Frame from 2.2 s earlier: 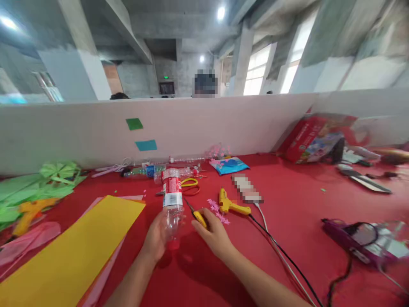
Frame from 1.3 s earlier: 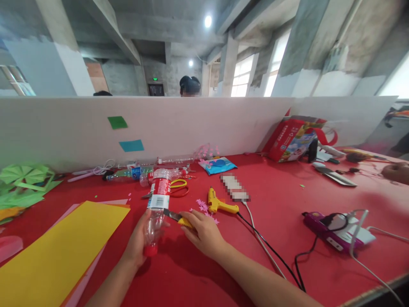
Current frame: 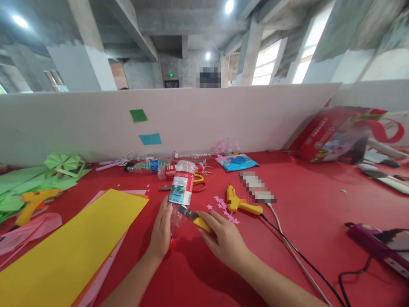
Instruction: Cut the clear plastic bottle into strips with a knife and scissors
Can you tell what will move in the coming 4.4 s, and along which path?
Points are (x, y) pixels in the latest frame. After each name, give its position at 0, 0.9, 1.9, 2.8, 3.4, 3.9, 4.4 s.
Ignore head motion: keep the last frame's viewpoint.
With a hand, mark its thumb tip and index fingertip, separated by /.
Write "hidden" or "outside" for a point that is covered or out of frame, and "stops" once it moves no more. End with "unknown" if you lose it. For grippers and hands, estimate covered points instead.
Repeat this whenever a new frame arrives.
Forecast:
clear plastic bottle with red cap: (179, 202) (181, 200) (182, 198) (177, 191) (199, 203) (194, 199) (188, 198)
yellow utility knife: (203, 223) (204, 216) (207, 220) (208, 240) (208, 257) stops
red and white bottle label: (181, 189) (182, 186) (183, 187) (175, 182) (200, 198) (195, 195) (189, 192)
left hand: (171, 206)/(174, 200) (189, 212)/(178, 196) (184, 210)/(179, 197) (179, 207)/(169, 196) (203, 228)/(189, 201) (203, 223)/(188, 204) (197, 220)/(183, 202)

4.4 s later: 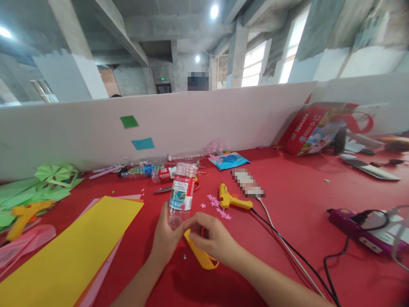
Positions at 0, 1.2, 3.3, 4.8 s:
clear plastic bottle with red cap: (181, 198) (192, 205) (182, 209) (195, 188)
red and white bottle label: (181, 193) (193, 201) (173, 204) (153, 246)
left hand: (189, 218)/(176, 202) (198, 227)/(186, 205) unknown
right hand: (191, 235)/(187, 236) (201, 208)/(207, 217) (204, 216)/(188, 207) (209, 196)/(201, 198)

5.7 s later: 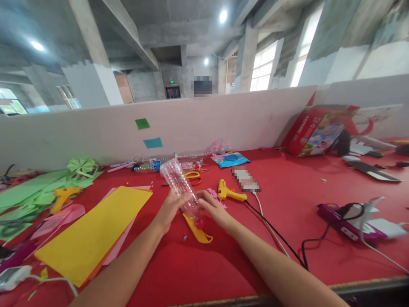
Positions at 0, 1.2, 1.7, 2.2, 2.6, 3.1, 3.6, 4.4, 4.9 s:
clear plastic bottle with red cap: (181, 189) (170, 192) (180, 194) (181, 204) (183, 204) (183, 203) (178, 203) (182, 200) (185, 200)
yellow utility knife: (196, 230) (209, 197) (212, 192) (203, 199) (208, 204) (207, 212) (207, 218) (206, 210) (201, 210)
left hand: (188, 191)/(186, 186) (168, 187)/(173, 193) (177, 198)/(177, 194) (178, 202)/(177, 201) (178, 204)/(176, 194) (180, 206)/(178, 199) (171, 194)/(175, 197) (180, 208)/(178, 199) (183, 211)/(176, 206)
right hand: (195, 202)/(195, 201) (210, 195)/(205, 194) (209, 189)/(208, 192) (199, 203)/(198, 203) (202, 201)/(205, 207) (204, 211)/(207, 218) (204, 218)/(207, 223) (204, 211)/(206, 216) (202, 211)/(203, 212)

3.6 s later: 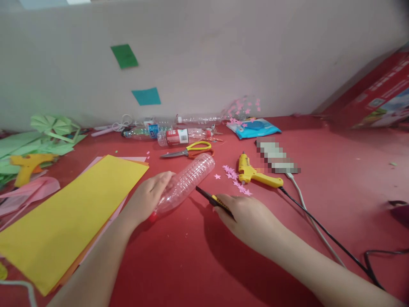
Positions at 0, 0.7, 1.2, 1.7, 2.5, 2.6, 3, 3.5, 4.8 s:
clear plastic bottle with red cap: (181, 186) (188, 181) (191, 180) (190, 179) (192, 180) (192, 180) (189, 180) (187, 179) (187, 178)
yellow utility knife: (220, 205) (221, 196) (213, 195) (214, 183) (225, 191) (226, 190) (237, 197) (255, 209) hidden
left hand: (171, 174)/(176, 175) (184, 193)/(181, 178) (189, 195)/(179, 188) (187, 195)/(180, 184) (188, 194)/(181, 173) (188, 194)/(181, 173) (189, 193)/(181, 176) (186, 191)/(179, 179) (187, 190)/(180, 182)
right hand: (219, 207)/(222, 213) (220, 198)/(222, 204) (217, 199)/(217, 198) (219, 185)/(217, 184) (212, 192)/(216, 202) (198, 189)/(202, 195) unknown

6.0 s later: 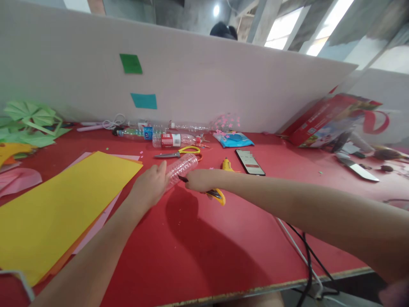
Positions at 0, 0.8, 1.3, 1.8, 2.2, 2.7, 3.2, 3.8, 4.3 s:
clear plastic bottle with red cap: (176, 171) (174, 171) (173, 171) (172, 170) (170, 170) (168, 169) (163, 168) (170, 176) (177, 185)
yellow utility knife: (204, 188) (201, 185) (203, 188) (198, 188) (194, 189) (196, 183) (191, 178) (202, 141) (204, 163)
left hand: (169, 175)/(165, 168) (171, 181)/(162, 174) (172, 182)/(162, 178) (170, 176)/(161, 170) (170, 181)/(159, 172) (168, 178)/(158, 175) (165, 175)/(154, 176) (167, 171)/(170, 183) (182, 184)/(177, 194)

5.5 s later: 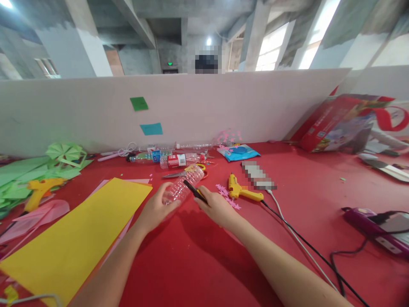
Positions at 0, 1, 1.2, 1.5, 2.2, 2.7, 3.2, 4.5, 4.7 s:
clear plastic bottle with red cap: (181, 188) (152, 175) (152, 176) (158, 173) (172, 173) (189, 181) (184, 189) (181, 178) (179, 178)
yellow utility knife: (200, 195) (160, 167) (164, 182) stops
scissors with yellow and red handles: (186, 172) (186, 172) (186, 172) (189, 173) (205, 175) (216, 177) (212, 180) (202, 208) (201, 209)
left hand: (180, 199)/(173, 186) (157, 180)/(144, 173) (156, 179)/(146, 172) (163, 183)/(151, 170) (173, 191)/(158, 168) (188, 203)/(174, 180) (182, 198)/(177, 185) (176, 197)/(170, 176) (175, 197)/(169, 176)
right hand: (195, 200)/(197, 202) (167, 172)/(167, 166) (177, 171)/(178, 165) (190, 176)/(191, 170) (199, 179)/(204, 188) (201, 177)/(202, 183) (194, 185)/(200, 188) (199, 215)/(217, 220) (199, 215)/(217, 220)

